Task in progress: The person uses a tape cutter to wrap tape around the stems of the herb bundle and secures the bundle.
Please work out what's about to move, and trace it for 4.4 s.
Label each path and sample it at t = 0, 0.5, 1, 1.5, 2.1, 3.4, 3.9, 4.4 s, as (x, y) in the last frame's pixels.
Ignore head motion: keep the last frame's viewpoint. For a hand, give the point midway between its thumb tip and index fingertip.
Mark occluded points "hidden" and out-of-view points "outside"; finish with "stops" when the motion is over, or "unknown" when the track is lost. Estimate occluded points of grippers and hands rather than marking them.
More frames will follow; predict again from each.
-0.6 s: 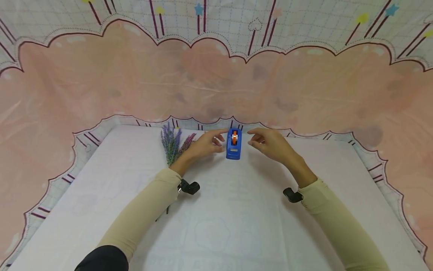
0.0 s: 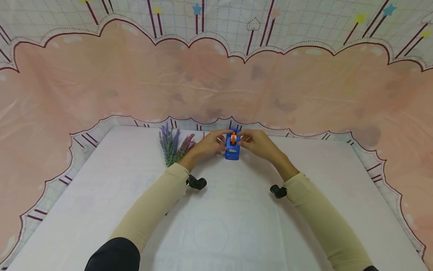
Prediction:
right hand: (233, 140) (225, 137) (226, 136) (229, 134) (229, 131) (230, 137) (231, 145) (230, 151)

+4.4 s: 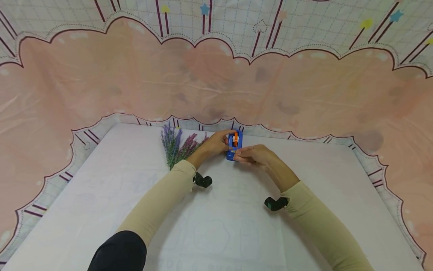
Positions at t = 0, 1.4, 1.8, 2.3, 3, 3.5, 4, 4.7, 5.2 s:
right hand: (232, 152) (230, 162) (230, 163) (229, 165) (229, 167) (229, 168) (229, 171) (229, 174) (229, 176)

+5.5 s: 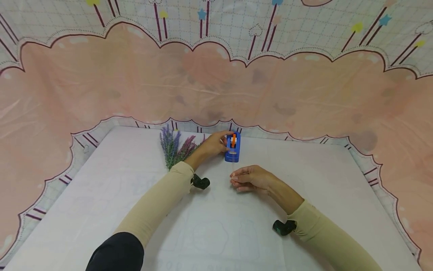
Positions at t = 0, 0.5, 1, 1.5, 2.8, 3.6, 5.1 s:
artificial lavender bundle: (174, 154) (174, 154) (174, 154) (174, 154) (174, 154) (179, 160) (183, 154)
left hand: (227, 141) (226, 142) (226, 142) (222, 139) (166, 168) (170, 172) (174, 182)

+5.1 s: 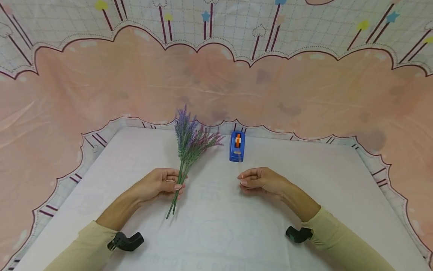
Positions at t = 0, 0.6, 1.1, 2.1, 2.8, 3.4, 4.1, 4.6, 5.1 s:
artificial lavender bundle: (187, 153) (209, 139) (252, 141) (263, 149) (254, 148) (260, 148) (271, 156) (280, 167) (279, 168)
left hand: (179, 181) (199, 169) (227, 168) (238, 171) (238, 171) (237, 168) (238, 172) (233, 171) (231, 171)

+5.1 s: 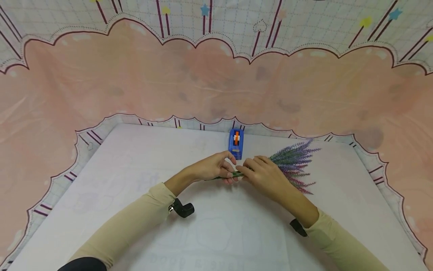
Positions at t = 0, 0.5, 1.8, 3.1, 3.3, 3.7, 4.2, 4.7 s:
right hand: (237, 173) (238, 169) (240, 168) (241, 164) stops

